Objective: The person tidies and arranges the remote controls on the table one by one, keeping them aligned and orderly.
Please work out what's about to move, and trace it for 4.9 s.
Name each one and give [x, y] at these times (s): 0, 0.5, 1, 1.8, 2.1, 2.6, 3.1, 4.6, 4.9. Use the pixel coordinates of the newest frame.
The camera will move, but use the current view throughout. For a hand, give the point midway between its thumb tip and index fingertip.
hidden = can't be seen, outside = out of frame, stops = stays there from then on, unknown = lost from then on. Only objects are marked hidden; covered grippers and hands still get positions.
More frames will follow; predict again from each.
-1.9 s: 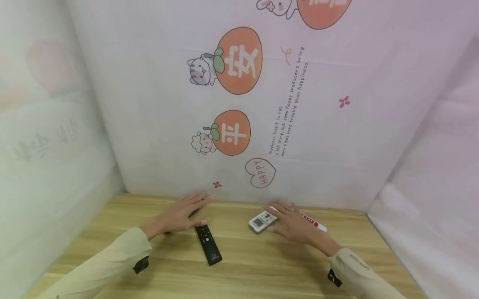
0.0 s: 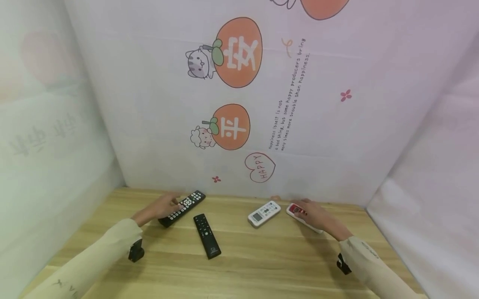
red and white remote: [305, 218] [305, 218] [304, 219] [307, 222] [307, 222] [305, 225] [300, 224] [273, 233] [266, 237]
left hand: [186, 200] [185, 206] [185, 205] [185, 205] [185, 206] [185, 206] [183, 205] [182, 209] [183, 210]
right hand: [298, 209] [304, 210] [304, 214] [308, 214] [309, 213] [308, 215] [306, 215] [281, 224] [275, 229]

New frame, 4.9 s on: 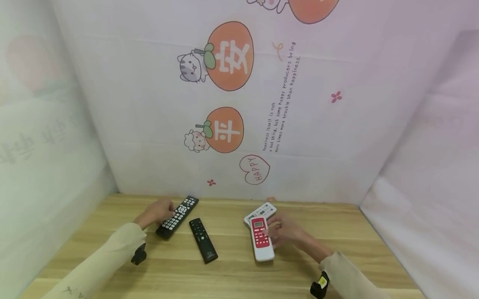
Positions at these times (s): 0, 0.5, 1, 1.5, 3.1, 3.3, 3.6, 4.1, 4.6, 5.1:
red and white remote: [262, 238] [254, 247] [249, 251] stops
right hand: [271, 230] [263, 238] [258, 240] [257, 244] [259, 229] [257, 219] [257, 214] [258, 215] [260, 216] [264, 218]

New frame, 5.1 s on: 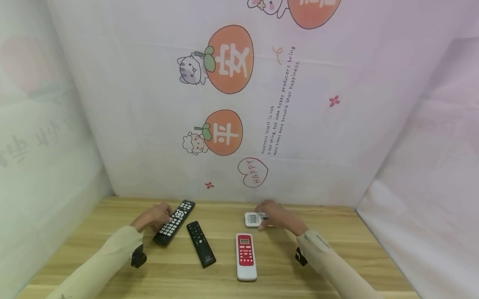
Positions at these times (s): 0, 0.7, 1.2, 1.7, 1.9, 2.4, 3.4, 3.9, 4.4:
white remote with screen: [262, 219] [261, 219] [261, 219] [263, 219] [264, 222] [266, 233] [267, 253] stops
right hand: [262, 220] [263, 214] [265, 212] [269, 213] [269, 213] [272, 223] [274, 242] [272, 239] [256, 230]

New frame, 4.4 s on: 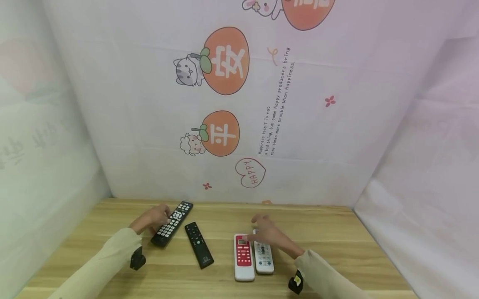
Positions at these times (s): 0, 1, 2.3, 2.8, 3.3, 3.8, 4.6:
right hand: [253, 230] [261, 230] [257, 222] [244, 219] [229, 220] [218, 226] [205, 237]

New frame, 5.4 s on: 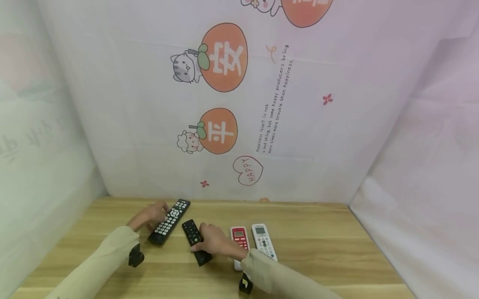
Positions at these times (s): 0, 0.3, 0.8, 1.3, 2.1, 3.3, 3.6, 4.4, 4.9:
slim black remote: [197, 243] [197, 244] [198, 244] [203, 241] [210, 235] [231, 220] [240, 217] [265, 214] [271, 219]
right hand: [200, 242] [204, 245] [205, 245] [206, 238] [213, 232] [237, 213] [246, 210] [271, 208] [276, 212]

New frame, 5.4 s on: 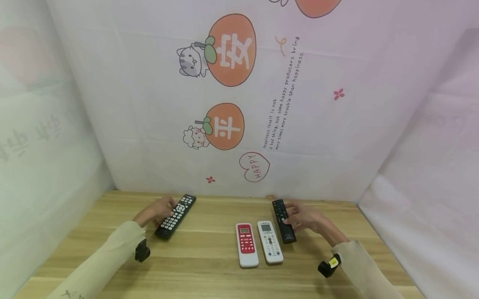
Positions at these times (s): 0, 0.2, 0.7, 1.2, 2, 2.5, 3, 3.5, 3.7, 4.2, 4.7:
slim black remote: [284, 221] [286, 223] [286, 235] stops
right hand: [290, 214] [292, 216] [291, 228] [291, 233] [289, 226] stops

